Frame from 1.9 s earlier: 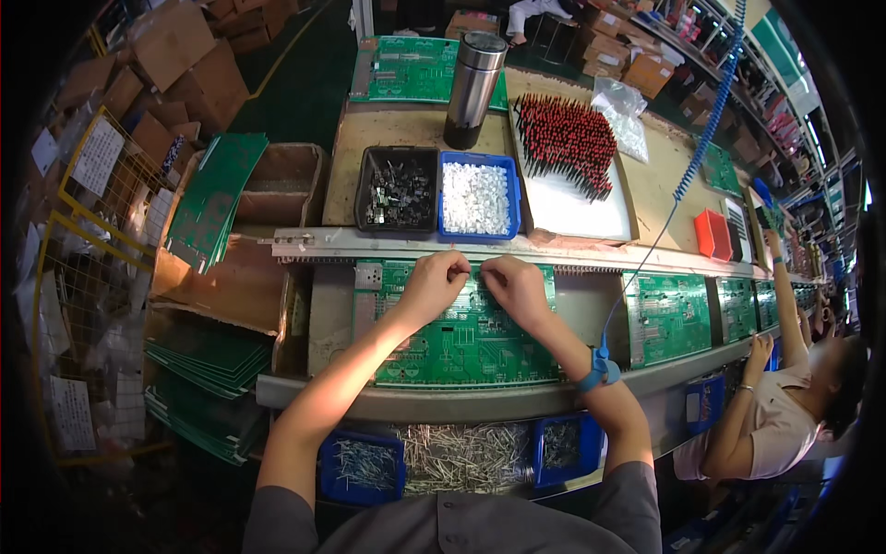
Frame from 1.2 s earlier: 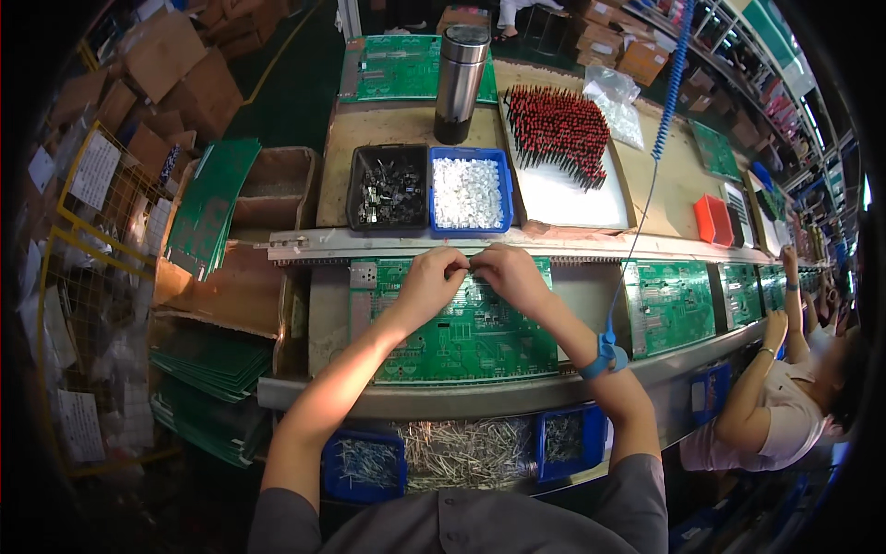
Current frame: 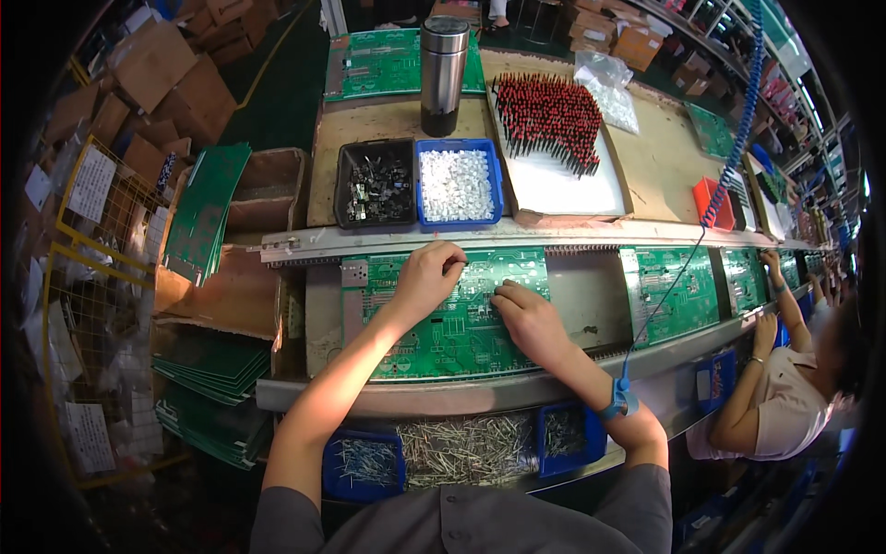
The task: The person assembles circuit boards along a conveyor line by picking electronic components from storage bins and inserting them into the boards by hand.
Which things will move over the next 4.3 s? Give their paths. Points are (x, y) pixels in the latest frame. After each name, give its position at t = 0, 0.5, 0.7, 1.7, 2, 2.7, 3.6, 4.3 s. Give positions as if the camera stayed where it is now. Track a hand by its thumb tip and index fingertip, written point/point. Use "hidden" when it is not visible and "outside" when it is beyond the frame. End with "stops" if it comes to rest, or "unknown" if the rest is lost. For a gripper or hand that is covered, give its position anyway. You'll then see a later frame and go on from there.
small black and metal connector: hidden hidden hidden hidden (396, 178) (354, 229) (367, 313) (368, 316)
left hand: (461, 263)/(459, 258) (461, 264)/(461, 259) (462, 264)/(461, 259) (381, 197)/(384, 197) (389, 197)/(388, 198) (356, 239)/(353, 224) (362, 319)/(364, 311) (363, 318)/(364, 312)
right hand: (506, 311)/(497, 297) (506, 313)/(497, 299) (506, 313)/(496, 299) (509, 312)/(497, 298) (508, 309)/(498, 299) (466, 270)/(461, 264) (398, 198)/(399, 198) (432, 283)/(426, 276)

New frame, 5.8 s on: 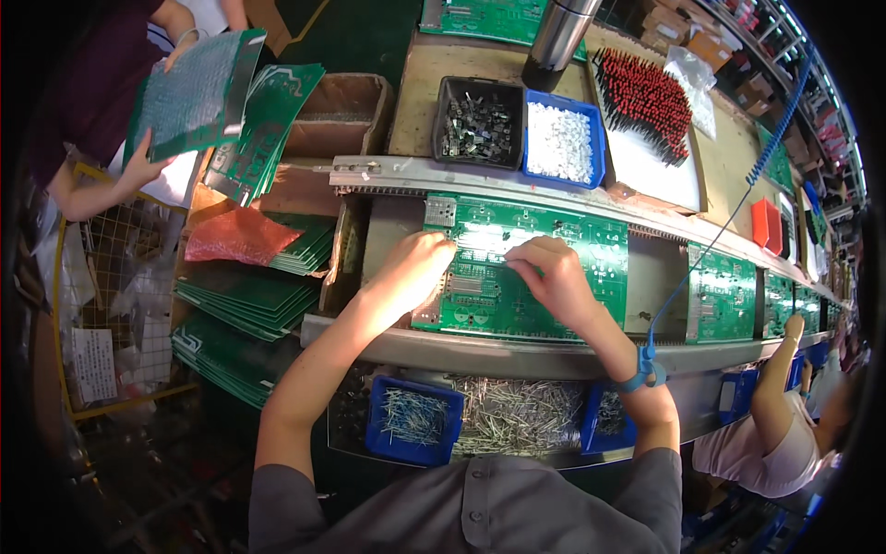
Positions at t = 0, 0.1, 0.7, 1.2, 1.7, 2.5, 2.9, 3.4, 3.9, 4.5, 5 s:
small white plastic connector: hidden hidden hidden hidden hidden hidden (559, 138) (519, 209) (472, 324) (449, 281) (436, 264)
left hand: (443, 259)/(439, 259) (444, 259)/(440, 259) (437, 267)/(441, 258) (435, 268)/(433, 249) (417, 267)/(416, 242) (419, 263)/(415, 236) (420, 268)/(420, 250) (418, 269)/(417, 255) (471, 329)/(472, 315) (440, 286)/(448, 277) (428, 274)/(434, 265)
right hand: (514, 264)/(512, 257) (512, 265)/(510, 257) (480, 262)/(475, 255) (467, 253)/(457, 250) (460, 255)/(451, 253) (572, 154)/(561, 141) (561, 146)/(554, 141) (527, 219)/(520, 205) (482, 344)/(474, 327) (541, 298)/(538, 286) (526, 289)/(524, 281)

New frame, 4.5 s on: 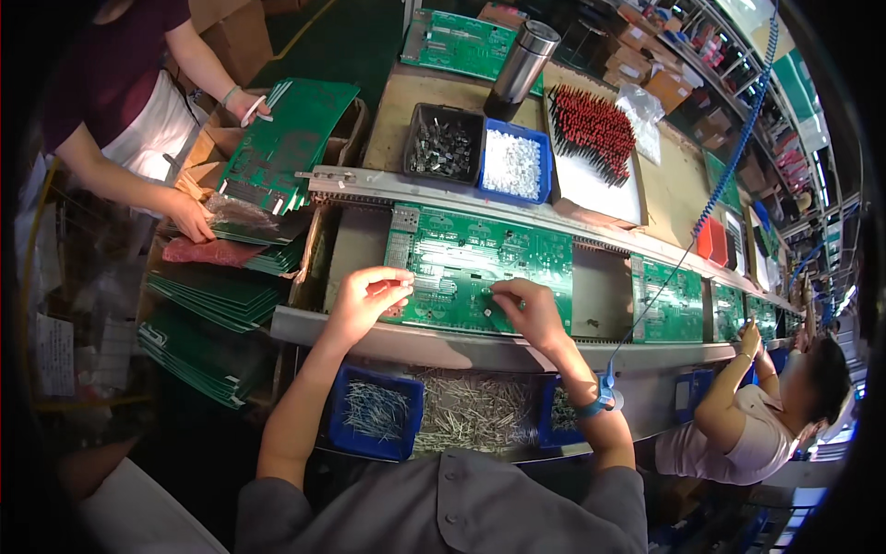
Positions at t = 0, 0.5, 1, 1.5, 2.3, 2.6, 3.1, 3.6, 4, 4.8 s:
small white plastic connector: (411, 283) (400, 268) (399, 270) (394, 267) (417, 256) hidden hidden hidden hidden hidden
red and black leaded component: hidden hidden hidden hidden hidden hidden hidden (576, 144) (581, 147) (580, 232)
left hand: (404, 287)/(411, 279) (393, 276)/(398, 269) (392, 274)/(394, 266) (390, 274)/(390, 267) (410, 274)/(413, 268) (408, 269)/(409, 266) (402, 272)/(405, 267) stops
right hand: (495, 302)/(492, 292) (481, 291)/(480, 284) (429, 259)/(422, 253) (422, 261)/(416, 256) (521, 276)/(520, 263) (557, 264)/(557, 253) (583, 205)/(583, 196) (572, 166)/(575, 143) (573, 155)/(574, 156) (591, 226)/(594, 230)

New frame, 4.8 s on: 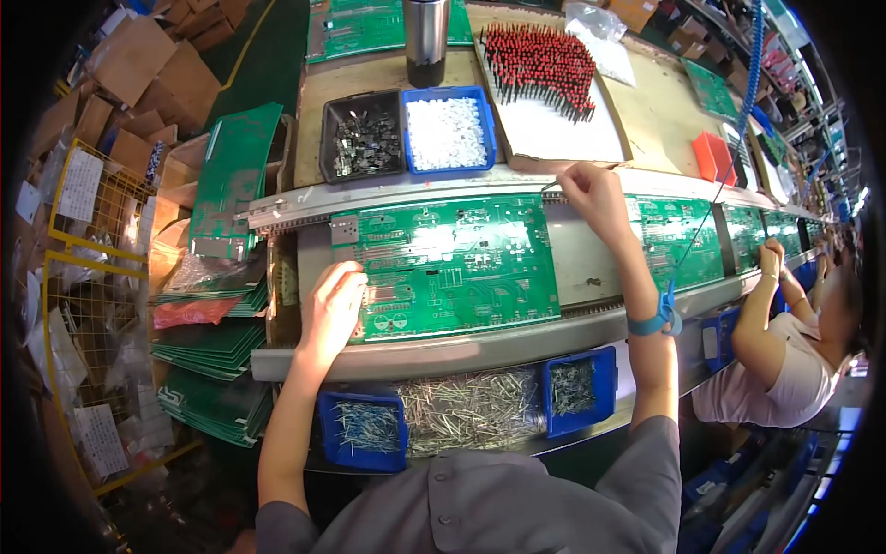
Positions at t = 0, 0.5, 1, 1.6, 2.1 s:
red and black leaded component: (550, 186) (554, 195) (551, 196) (548, 198) (535, 203)
left hand: (361, 286)/(360, 280) (344, 290)/(338, 272) (326, 300)/(320, 278) stops

